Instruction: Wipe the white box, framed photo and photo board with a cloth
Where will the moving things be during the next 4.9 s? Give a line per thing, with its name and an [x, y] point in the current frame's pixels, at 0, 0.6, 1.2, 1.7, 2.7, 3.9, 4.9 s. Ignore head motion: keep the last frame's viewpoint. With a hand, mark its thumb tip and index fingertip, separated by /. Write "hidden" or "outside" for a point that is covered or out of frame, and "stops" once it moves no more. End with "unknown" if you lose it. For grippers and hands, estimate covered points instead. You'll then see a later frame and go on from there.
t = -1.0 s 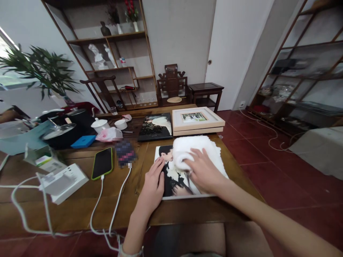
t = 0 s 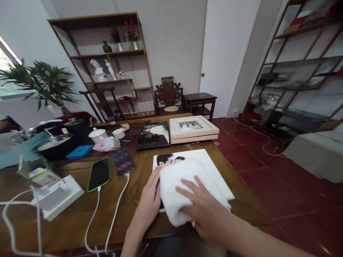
fluffy white cloth: [186, 186] [171, 154] [209, 160] [186, 194] [212, 176] [206, 170] [200, 158]
left hand: [161, 183]/[164, 168] [167, 185]/[169, 174] [166, 184]/[165, 173] [161, 181]/[164, 169] stops
right hand: [194, 220]/[178, 216] [172, 166]/[162, 165] [218, 177]/[205, 172] [201, 230]/[185, 232] [227, 205]/[214, 204] [219, 192]/[204, 187] [208, 175]/[194, 172]

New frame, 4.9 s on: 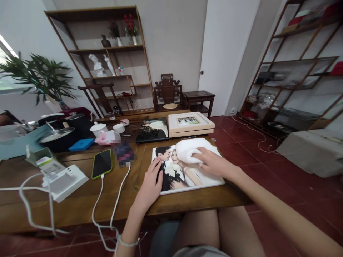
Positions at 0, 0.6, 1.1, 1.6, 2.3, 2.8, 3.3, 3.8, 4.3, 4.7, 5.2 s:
fluffy white cloth: [195, 149] [207, 183] [186, 143] [198, 187] [185, 161] [200, 150] [184, 177] [177, 145] [187, 144] [205, 162] [191, 147]
right hand: [202, 163]/[190, 161] [229, 217]/[210, 213] [189, 154]/[178, 150] [213, 223]/[191, 216] [188, 182]/[176, 177] [200, 163]/[191, 158] [196, 205]/[180, 203] [177, 155]/[170, 156] [193, 153]/[183, 152] [215, 181]/[202, 179] [200, 156]/[189, 155]

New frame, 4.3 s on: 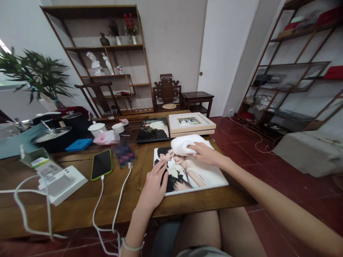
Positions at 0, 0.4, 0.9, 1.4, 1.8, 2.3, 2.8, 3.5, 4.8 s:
fluffy white cloth: [190, 144] [209, 163] [194, 147] [211, 172] [199, 155] [203, 163] [194, 149] [199, 172] [182, 148]
right hand: [196, 154]/[186, 152] [220, 181]/[206, 180] [203, 156]/[192, 155] [226, 196]/[210, 195] [208, 168]/[195, 166] [214, 183]/[201, 180] [200, 162]/[188, 157] [210, 195]/[193, 192] [184, 161]/[175, 159]

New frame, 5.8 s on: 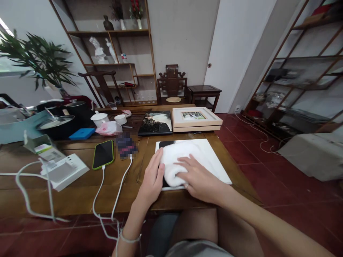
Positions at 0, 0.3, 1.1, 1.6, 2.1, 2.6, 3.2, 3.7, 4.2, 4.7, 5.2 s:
fluffy white cloth: [184, 161] [195, 171] [177, 143] [206, 149] [206, 159] [206, 153] [198, 143] [213, 174] [199, 144] [202, 159] [192, 148]
left hand: [163, 164]/[164, 150] [168, 166]/[169, 155] [169, 167]/[172, 160] stops
right hand: [188, 183]/[175, 181] [205, 195]/[189, 193] [182, 153]/[172, 152] [214, 163]/[201, 159] [218, 178]/[202, 173] [215, 172]/[202, 169] [206, 154]/[194, 150] [229, 202]/[213, 201] [206, 156]/[193, 152] [206, 181]/[193, 176] [196, 162]/[185, 158]

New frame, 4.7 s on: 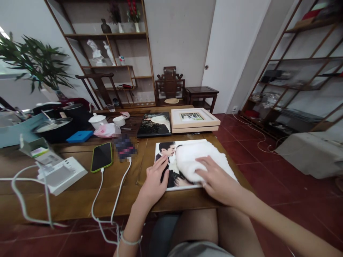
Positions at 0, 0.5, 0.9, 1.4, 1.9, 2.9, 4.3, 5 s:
fluffy white cloth: [200, 159] [191, 149] [192, 162] [192, 151] [199, 179] [191, 178] [207, 151] [197, 143]
right hand: [205, 181]/[193, 177] [195, 162]/[184, 159] [198, 182]/[185, 178] [194, 166]/[184, 163] [209, 210]/[193, 206] [200, 205]/[187, 206] [214, 165]/[203, 161] [203, 156]/[192, 152]

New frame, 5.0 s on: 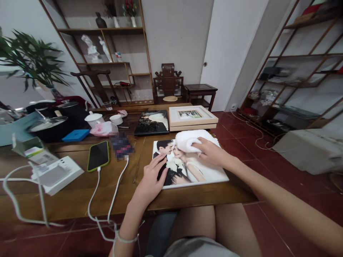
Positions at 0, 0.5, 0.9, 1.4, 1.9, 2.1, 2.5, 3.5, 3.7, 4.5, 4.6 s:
fluffy white cloth: [195, 141] [209, 169] [201, 149] [205, 151] [197, 150] [195, 138] [209, 169] [197, 160] [200, 175] [191, 159] [196, 175]
right hand: [201, 153]/[190, 150] [220, 198]/[206, 195] [210, 163]/[199, 160] [213, 167]/[202, 164] [204, 166]/[192, 164] [201, 149]/[190, 146] [218, 198]/[202, 193] [206, 179]/[192, 177] [213, 204]/[194, 202] [198, 179]/[186, 177] [207, 202]/[190, 199]

